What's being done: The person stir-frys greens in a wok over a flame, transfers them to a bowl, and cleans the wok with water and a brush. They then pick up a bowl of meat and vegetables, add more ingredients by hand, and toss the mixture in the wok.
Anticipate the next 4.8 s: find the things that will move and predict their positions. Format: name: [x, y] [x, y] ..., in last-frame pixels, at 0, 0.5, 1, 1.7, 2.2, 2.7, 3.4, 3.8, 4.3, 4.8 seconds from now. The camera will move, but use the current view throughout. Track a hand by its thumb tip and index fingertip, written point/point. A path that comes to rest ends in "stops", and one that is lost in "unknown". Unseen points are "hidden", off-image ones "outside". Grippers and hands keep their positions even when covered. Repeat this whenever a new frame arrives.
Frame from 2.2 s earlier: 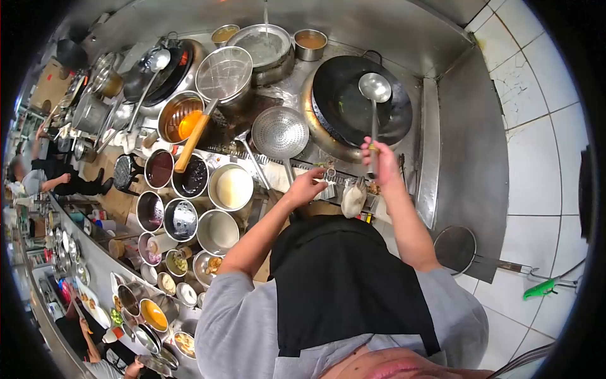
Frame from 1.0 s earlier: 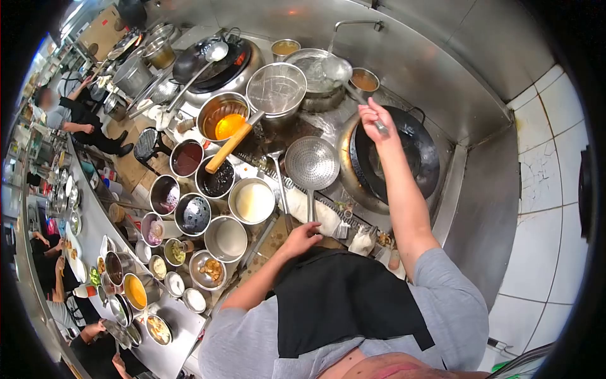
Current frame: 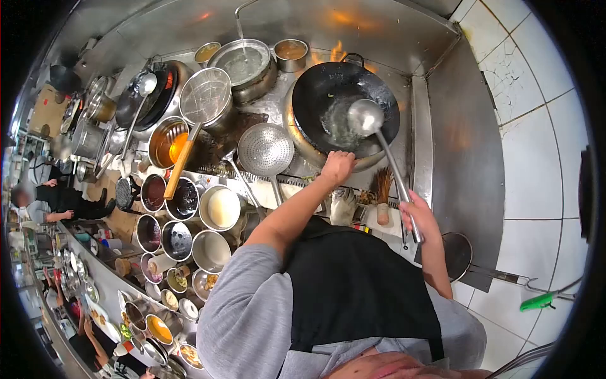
long steel ladle: [386, 152] [316, 62] [261, 69] [401, 120] [348, 157] [326, 125] [324, 135] [330, 135] [328, 149] [324, 139]
bamboo wok brush: [383, 196] [383, 196] [383, 196] [383, 196] [383, 196] [384, 194] [352, 131] [369, 114] [361, 111] [374, 110]
left hand: [354, 164]/[350, 163] [292, 217]/[288, 216] [270, 211]/[275, 209] [326, 185]/[332, 183] [340, 175]/[351, 185] [303, 177]/[299, 171] [289, 148]/[285, 145] [289, 152]/[289, 146] [285, 176]/[284, 167] [279, 165]/[281, 159]
right hand: [403, 201]/[403, 187] [335, 102]/[332, 90] [283, 74]/[282, 78] [409, 175]/[412, 157] [373, 193]/[364, 191] [383, 206]/[393, 193] [369, 139]/[365, 132] [377, 131]/[375, 126] [367, 128]/[364, 122] [376, 133]/[377, 123]

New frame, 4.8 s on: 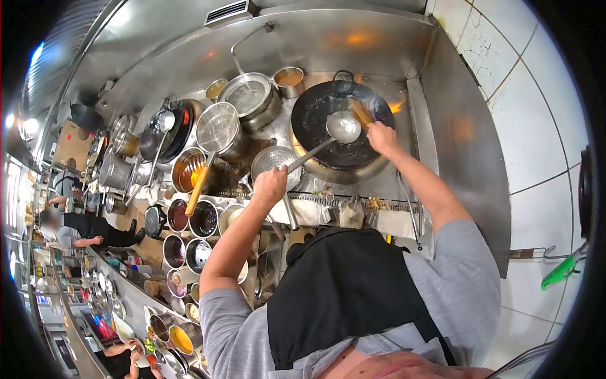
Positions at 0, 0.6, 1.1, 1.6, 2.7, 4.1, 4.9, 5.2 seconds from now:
long steel ladle: [317, 150] [308, 166] [305, 164] [311, 162] [393, 170] [410, 183] stops
bamboo wok brush: [365, 117] [342, 122] [344, 119] [358, 129] [416, 193] [351, 139] [317, 112] [364, 133]
folded white cloth: [351, 215] [351, 215] [351, 215] [351, 215] hidden [352, 212] [325, 197] [337, 178]
left hand: [280, 177]/[282, 172] [274, 205]/[273, 210] [259, 201]/[257, 196] [289, 215]/[297, 220] [374, 200]/[366, 198] [357, 224]/[350, 202] [316, 182]/[328, 185] [331, 162]/[331, 167]
right hand: [369, 138]/[369, 129] [361, 128]/[358, 119] [361, 129]/[354, 120] [369, 140]/[367, 131] [420, 206]/[423, 202] [362, 139]/[359, 137] [326, 124]/[327, 118] [370, 137]/[369, 133]

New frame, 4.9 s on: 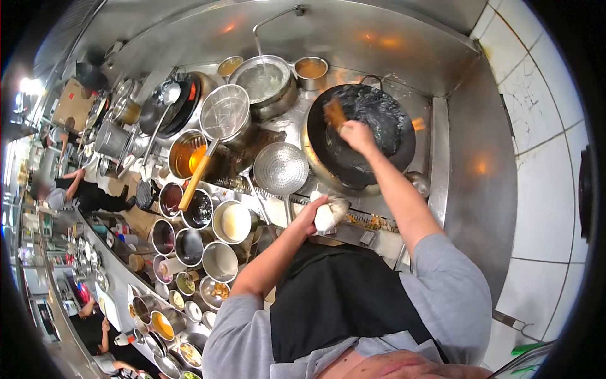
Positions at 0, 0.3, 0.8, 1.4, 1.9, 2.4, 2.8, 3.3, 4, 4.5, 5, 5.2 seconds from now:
black wok: [361, 135] [361, 135] [361, 134] [351, 139] [352, 145] [355, 146] [357, 138] [379, 133] [351, 147] [357, 133] stops
bamboo wok brush: [338, 118] [385, 154] [370, 130] [373, 181] [407, 222] [403, 230] [402, 238] [428, 195] [439, 136] [372, 120] [368, 118] [357, 150]
folded white cloth: [329, 214] [346, 194] [349, 193] [310, 192] [312, 195] [313, 197] [302, 176] [320, 152] [306, 195] [347, 196] [348, 222] [347, 226]
left hand: [324, 196]/[335, 200] [343, 176]/[341, 180] [348, 182]/[341, 178] [315, 181]/[311, 175] [316, 183]/[317, 181] [318, 184]/[317, 180] [309, 166]/[309, 156] [328, 158]/[325, 137] [311, 182]/[309, 176] [347, 186]/[339, 188] [353, 234]/[348, 218] [353, 224]/[349, 202]
right hand: [345, 133]/[348, 126] [390, 160]/[390, 155] [375, 137]/[375, 130] [380, 204]/[382, 192] [404, 240]/[412, 231] [397, 251]/[406, 241] [400, 253]/[406, 245] [435, 208]/[434, 202] [443, 150]/[450, 141] [377, 145]/[380, 128] [373, 130]/[376, 122] [373, 148]/[369, 142]

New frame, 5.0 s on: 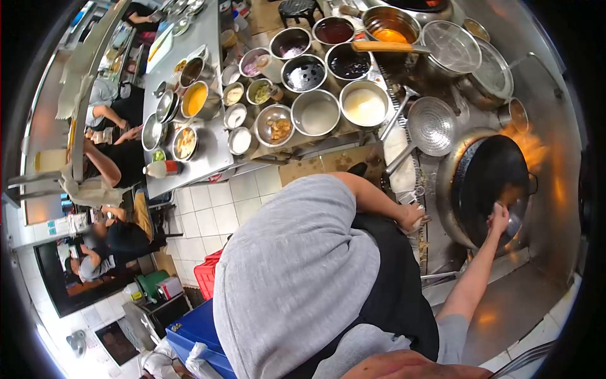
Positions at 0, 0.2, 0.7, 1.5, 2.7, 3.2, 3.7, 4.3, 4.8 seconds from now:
bamboo wok brush: [507, 198] [482, 198] [472, 203] [514, 207] hidden hidden hidden hidden hidden
steel bowl of pale chunks and carrots: [186, 143] [186, 143] [186, 143] [186, 143] [186, 143] [186, 143] [165, 145] [215, 142] [215, 141]
left hand: [412, 230]/[422, 217] [430, 230]/[448, 217] [445, 226]/[466, 223] [443, 227]/[465, 222] [350, 187]/[364, 172] [192, 153]/[191, 158] [170, 159]/[170, 162] [202, 159]/[206, 161] [186, 154]/[187, 155]
right hand: [499, 206]/[504, 206] [489, 215]/[491, 207] [486, 224]/[491, 217] [504, 219]/[510, 218] [399, 208]/[410, 198] [299, 169]/[303, 155] [245, 179]/[244, 173] [247, 182]/[246, 182] [304, 180]/[305, 177]

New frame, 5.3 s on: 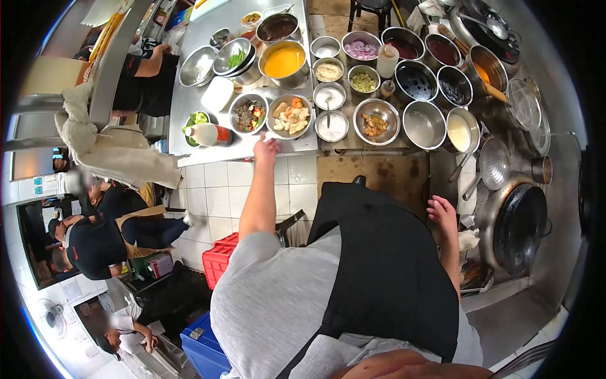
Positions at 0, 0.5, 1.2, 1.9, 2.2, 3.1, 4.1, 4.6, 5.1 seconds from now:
long steel ladle: [469, 290] [469, 290] [469, 290] [469, 290] [469, 290] [476, 292] [513, 106] [554, 216] [515, 277]
steel bowl of pale chunks and carrots: [291, 116] [290, 117] [266, 171] [291, 121] stops
steel bowl of dark meat and vegetables: [249, 114] [249, 114] [249, 114] [249, 113] [236, 110] [494, 216] [441, 139] [470, 157] [487, 212]
left hand: [262, 131]/[267, 134] [282, 133]/[279, 134] [262, 189]/[261, 187] [253, 131]/[257, 132] [235, 118]/[233, 119] [474, 208]/[476, 204] [416, 145]/[416, 145] [446, 154]/[447, 153] [470, 202]/[471, 200]
right hand: [436, 201]/[433, 196] [360, 170]/[358, 164] [285, 127]/[282, 124] [352, 191]/[343, 191] [420, 203]/[416, 194] [440, 293]/[444, 297] [516, 129]/[519, 118] [528, 245]/[535, 239] [482, 286]/[492, 288]

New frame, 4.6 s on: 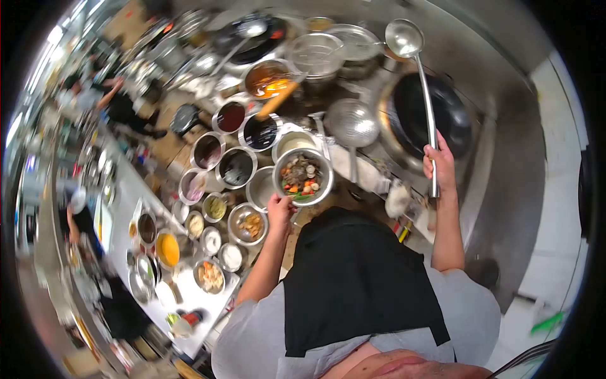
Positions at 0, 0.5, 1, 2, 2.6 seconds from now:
long steel ladle: [423, 85] [479, 155] [452, 133] [342, 140] [261, 270]
steel bowl of dark meat and vegetables: [303, 177] [367, 182] [364, 177] [294, 213] [289, 253]
left hand: [290, 198]/[289, 197] [345, 197]/[345, 195] [344, 191]/[344, 189] [289, 232]/[281, 229] [279, 265]/[259, 253]
right hand: [428, 148]/[431, 130] [450, 205]/[462, 192] [442, 169]/[455, 155] [404, 193]/[392, 173] [333, 243]/[315, 228]

